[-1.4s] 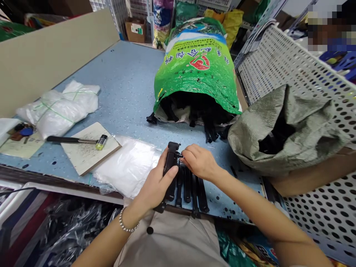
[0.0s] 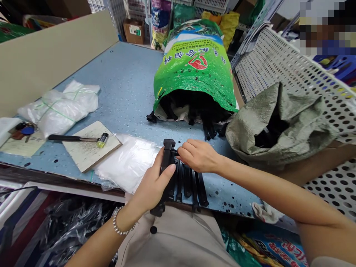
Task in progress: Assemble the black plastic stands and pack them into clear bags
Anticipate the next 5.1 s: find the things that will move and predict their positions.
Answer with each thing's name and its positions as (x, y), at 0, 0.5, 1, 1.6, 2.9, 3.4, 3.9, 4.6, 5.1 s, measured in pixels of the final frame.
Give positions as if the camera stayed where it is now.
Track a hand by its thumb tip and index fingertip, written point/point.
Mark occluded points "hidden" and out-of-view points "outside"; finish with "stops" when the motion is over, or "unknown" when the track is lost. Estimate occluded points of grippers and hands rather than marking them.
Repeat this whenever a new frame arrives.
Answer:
black plastic stand: (166, 174) (165, 174) hidden hidden hidden (168, 162) stops
black plastic stand: (209, 128) (212, 121) (179, 156) (174, 174) (172, 172) (166, 168) (160, 167) (150, 164) (142, 155)
left hand: (172, 166)/(167, 145) (164, 165)/(163, 154) unknown
right hand: (176, 157)/(182, 160) (201, 131)/(203, 125) (191, 161)/(189, 152) (187, 160)/(191, 159) (183, 147)/(181, 160) (180, 186)/(183, 187) (197, 175)/(200, 160) (158, 176)/(152, 174) (145, 165)/(143, 165)

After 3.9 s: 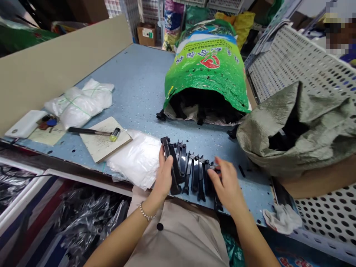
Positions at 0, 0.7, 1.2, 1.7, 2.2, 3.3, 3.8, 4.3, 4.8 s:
black plastic stand: (181, 163) (181, 163) (181, 163) (181, 163) (181, 163) (177, 158) (177, 157) (142, 156) (146, 158)
black plastic stand: (169, 161) (163, 157) (157, 148) (142, 150) (142, 172) hidden hidden hidden hidden
clear plastic bag: hidden (141, 154) (135, 154) (136, 166) (132, 170) hidden hidden hidden hidden
clear plastic bag: hidden hidden hidden hidden hidden hidden (140, 152) (137, 167) (138, 163)
right hand: (205, 172)/(208, 159) (166, 170)/(160, 168) (154, 159)/(152, 159) (147, 161)/(144, 161) (153, 173)/(145, 180) (178, 165)/(184, 152) (175, 164)/(172, 158) (144, 164)/(142, 161) (149, 164)/(149, 161)

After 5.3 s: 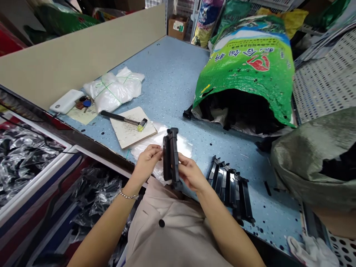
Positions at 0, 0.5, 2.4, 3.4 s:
black plastic stand: (216, 174) (216, 174) (210, 174) (186, 145)
clear plastic bag: (161, 167) (161, 167) (132, 203) hidden
left hand: (161, 152)/(162, 157) (162, 153)/(162, 157) (137, 203)/(125, 212) (162, 146)/(155, 147)
right hand: (175, 165)/(172, 160) (174, 165)/(173, 160) (212, 182)/(219, 181) (185, 151)/(179, 150)

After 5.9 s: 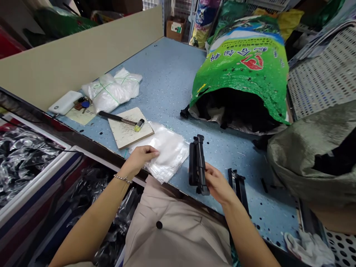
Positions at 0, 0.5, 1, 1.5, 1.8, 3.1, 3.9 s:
black plastic stand: (197, 165) (176, 146) (172, 161) (178, 158) (174, 158) hidden hidden
black plastic stand: (239, 190) (239, 190) (239, 190) (239, 190) (239, 190) (239, 196) (212, 144)
clear plastic bag: (164, 151) (158, 153) (159, 164) (162, 162) (171, 152) hidden hidden
left hand: (161, 154)/(155, 156) (152, 150)/(151, 151) (154, 161)/(162, 141) (148, 168)/(158, 155) (167, 181)/(178, 159) (163, 166)/(162, 159) (163, 148)/(156, 148)
right hand: (198, 172)/(192, 166) (175, 153)/(174, 154) (177, 168)/(173, 170) (178, 167)/(174, 167) (176, 166)/(176, 165) (237, 205)/(238, 200) (200, 157)/(192, 154)

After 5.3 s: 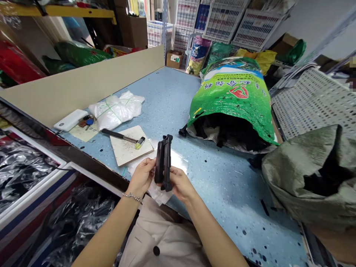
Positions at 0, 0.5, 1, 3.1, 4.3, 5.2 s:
black plastic stand: (164, 162) (178, 161) (167, 177) hidden hidden hidden
black plastic stand: hidden hidden hidden hidden (209, 165) (248, 196)
clear plastic bag: (159, 185) (158, 174) (155, 180) hidden hidden hidden
left hand: (157, 159)/(150, 168) (142, 168)/(153, 165) (148, 168)/(155, 153) (192, 183)/(191, 184) (205, 154)/(203, 157) (226, 161)/(220, 157)
right hand: (164, 171)/(161, 172) (176, 168)/(173, 168) (172, 187)/(168, 189) (241, 139)/(235, 130) (206, 184)/(207, 191) (230, 159)/(225, 162)

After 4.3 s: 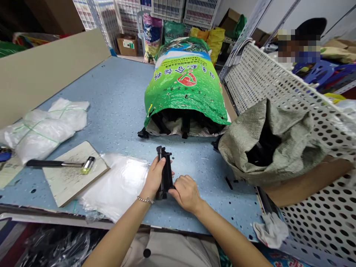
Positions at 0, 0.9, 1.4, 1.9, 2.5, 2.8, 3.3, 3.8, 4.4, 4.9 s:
black plastic stand: (164, 173) (194, 205) stops
black plastic stand: hidden (176, 167) (163, 169) (173, 205) stops
black plastic stand: hidden hidden hidden hidden (164, 183) (158, 176) (167, 210) stops
black plastic stand: hidden hidden hidden hidden hidden hidden (162, 117) (158, 163) (153, 173) (167, 194)
left hand: (163, 158)/(165, 160) (180, 163)/(178, 156) (163, 157)/(163, 153) (167, 170)/(166, 164) (170, 168)/(170, 168) (160, 160)/(162, 160) (168, 187)/(167, 173) (154, 156)/(164, 154) (153, 161)/(156, 156) (164, 186)/(160, 177)
right hand: (170, 190)/(175, 193) (186, 158)/(185, 160) (172, 188)/(175, 189) (167, 132)/(166, 134) (172, 154)/(172, 156) (162, 194)/(166, 192) (159, 126)/(157, 117) (180, 177)/(169, 177) (163, 184)/(166, 183) (144, 142)/(141, 136)

